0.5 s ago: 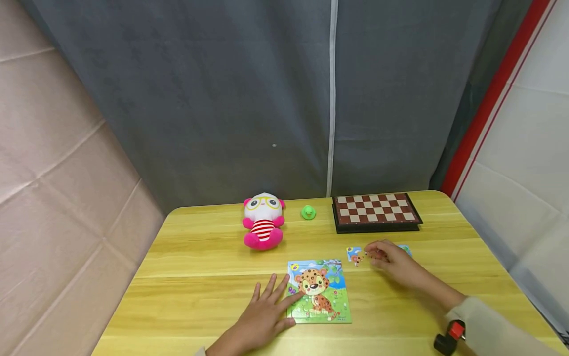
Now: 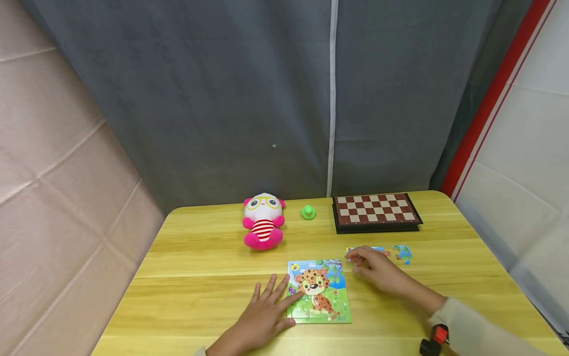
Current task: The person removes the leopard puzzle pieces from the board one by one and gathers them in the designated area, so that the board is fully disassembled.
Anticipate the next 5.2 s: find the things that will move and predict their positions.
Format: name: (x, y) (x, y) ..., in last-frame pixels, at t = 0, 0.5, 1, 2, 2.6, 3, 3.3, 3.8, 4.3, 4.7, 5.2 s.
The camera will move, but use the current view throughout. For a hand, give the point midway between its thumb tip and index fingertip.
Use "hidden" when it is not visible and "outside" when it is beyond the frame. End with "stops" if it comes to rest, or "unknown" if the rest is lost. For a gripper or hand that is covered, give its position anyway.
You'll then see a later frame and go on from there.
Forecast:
right hand: (351, 264) (333, 271) (316, 279) (300, 293) (299, 296) (299, 296) (299, 293) (298, 292) stops

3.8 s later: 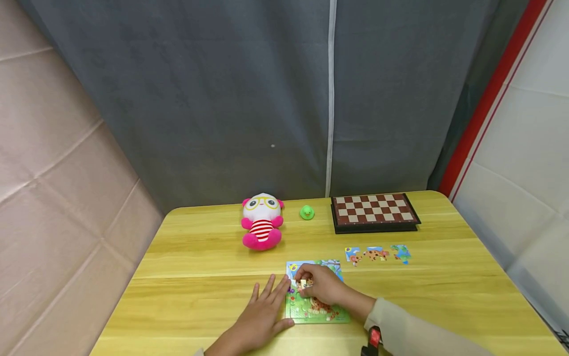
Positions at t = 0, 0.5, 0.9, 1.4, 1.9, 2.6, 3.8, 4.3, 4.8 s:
puzzle piece with flowers and leopard cheek: (298, 289) (298, 289) (297, 287) (297, 287) (298, 285) (306, 281) (349, 278) (358, 278) (357, 280)
right hand: (296, 292) (297, 291) (297, 290) (297, 288) (298, 285) (310, 280) (351, 274) (359, 275) (359, 278)

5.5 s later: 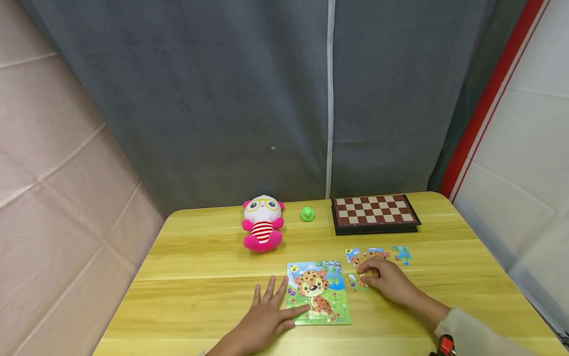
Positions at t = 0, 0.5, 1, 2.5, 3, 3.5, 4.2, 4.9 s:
right hand: (361, 279) (360, 280) (357, 276) (317, 283) (313, 289) (313, 293) (314, 291) (315, 288)

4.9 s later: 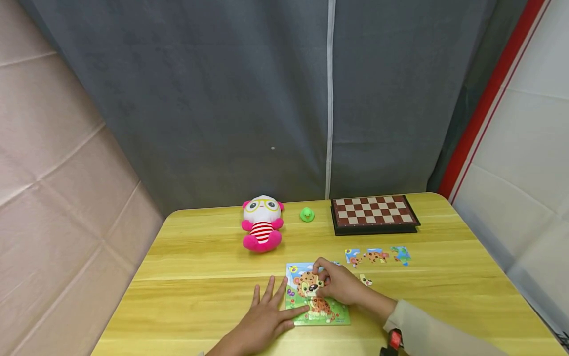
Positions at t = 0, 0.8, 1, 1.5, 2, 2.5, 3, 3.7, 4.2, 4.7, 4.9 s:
puzzle piece with leopard nose: (316, 289) (318, 285) (320, 284) (329, 283) (342, 283) (361, 280) (377, 279) (384, 281) stops
right hand: (314, 288) (319, 280) (320, 278) (329, 276) (343, 273) (361, 270) (377, 270) (382, 272) stops

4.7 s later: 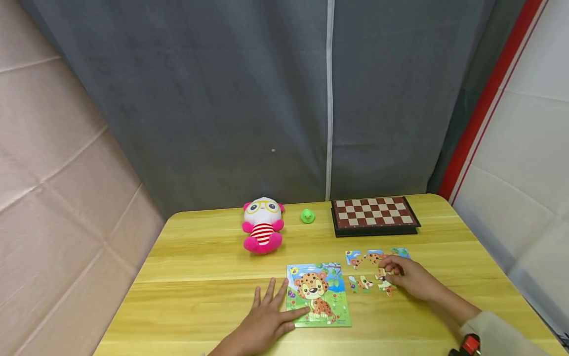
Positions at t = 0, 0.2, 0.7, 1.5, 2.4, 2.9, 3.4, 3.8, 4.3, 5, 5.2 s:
right hand: (383, 275) (383, 276) (383, 275) (381, 274) (364, 274) (350, 276) (336, 281) (330, 288) (328, 293) stops

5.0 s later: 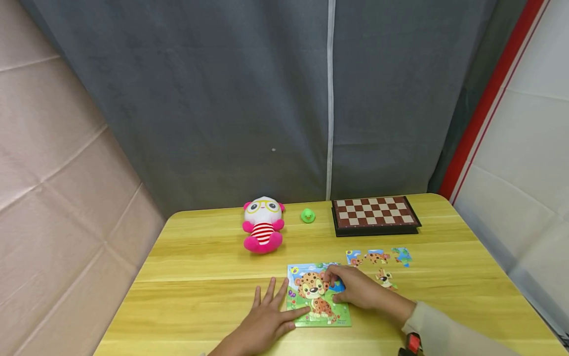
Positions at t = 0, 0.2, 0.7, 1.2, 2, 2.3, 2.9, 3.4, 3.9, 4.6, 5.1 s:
puzzle piece with pond and grass: (336, 289) (336, 289) (335, 289) (335, 288) (335, 288) (335, 287) (339, 283) (350, 282) (370, 279) (399, 278) (410, 280)
right hand: (329, 295) (328, 294) (328, 294) (329, 293) (330, 291) (329, 292) (336, 286) (348, 280) (367, 276) (393, 275) (407, 278)

